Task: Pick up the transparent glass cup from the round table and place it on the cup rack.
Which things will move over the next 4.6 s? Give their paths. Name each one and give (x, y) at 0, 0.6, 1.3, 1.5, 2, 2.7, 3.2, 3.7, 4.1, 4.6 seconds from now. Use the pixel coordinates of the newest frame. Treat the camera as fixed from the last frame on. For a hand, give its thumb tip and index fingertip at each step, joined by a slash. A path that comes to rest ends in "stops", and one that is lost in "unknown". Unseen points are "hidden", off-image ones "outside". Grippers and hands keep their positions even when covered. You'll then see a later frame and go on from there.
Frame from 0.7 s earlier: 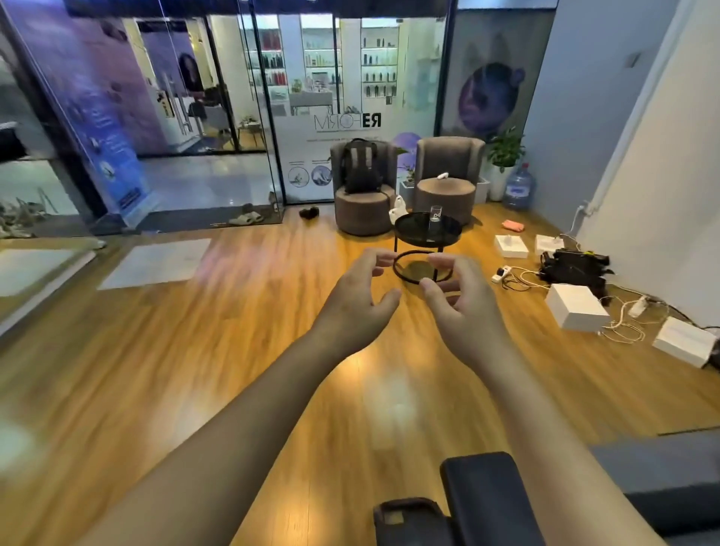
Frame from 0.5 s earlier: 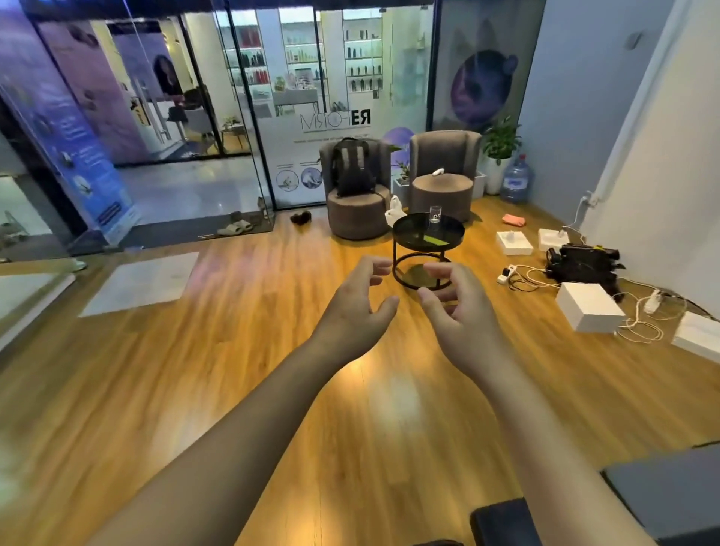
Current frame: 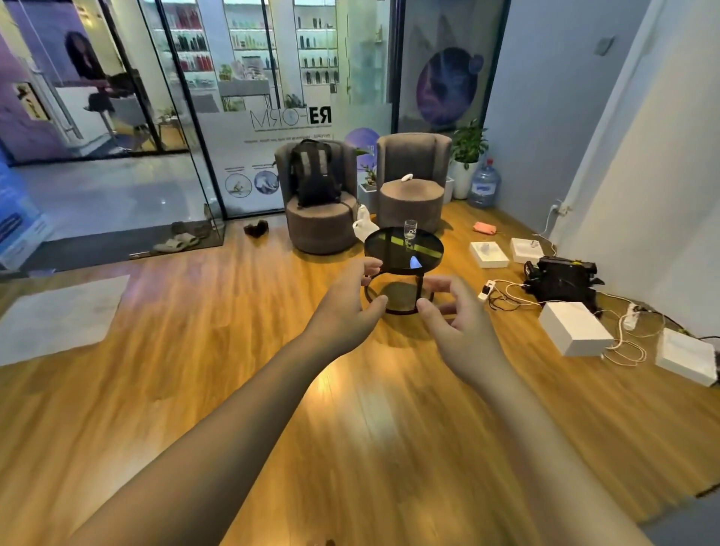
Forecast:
transparent glass cup: (411, 231) (411, 231) (411, 231) (411, 231) (411, 231) (410, 231) (428, 199) (495, 123) (546, 100) (553, 122)
left hand: (388, 294)/(382, 264) (398, 200)/(397, 186) (417, 174)/(415, 164) (416, 176)/(414, 168) (410, 193)/(408, 187) (410, 233)/(406, 228) (427, 201)/(427, 194) (493, 134)/(495, 118) (539, 120)/(550, 90) (531, 147)/(584, 99)
right hand: (420, 297)/(422, 277) (407, 189)/(412, 182) (426, 159)/(429, 157) (426, 163)/(428, 162) (419, 179)/(423, 177) (408, 229)/(418, 224) (421, 196)/(432, 196) (483, 119)/(502, 114) (527, 95)/(561, 82) (532, 115)/(574, 90)

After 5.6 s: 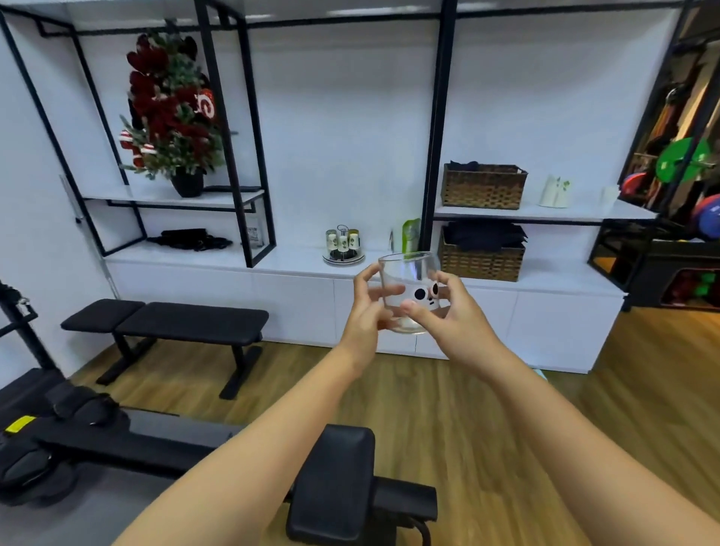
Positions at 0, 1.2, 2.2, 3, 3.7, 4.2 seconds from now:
transparent glass cup: (409, 292) (442, 196) (369, 177) (341, 204) (341, 222) (341, 228)
left hand: (391, 308)/(385, 268) (431, 190)/(433, 201) (360, 177)/(361, 173) (337, 205)/(340, 199) (340, 221)/(341, 219) (339, 228)/(340, 226)
right hand: (403, 299)/(429, 269) (437, 212)/(446, 192) (366, 186)/(370, 174) (338, 207)/(343, 201) (340, 224)/(344, 220) (338, 229)/(344, 226)

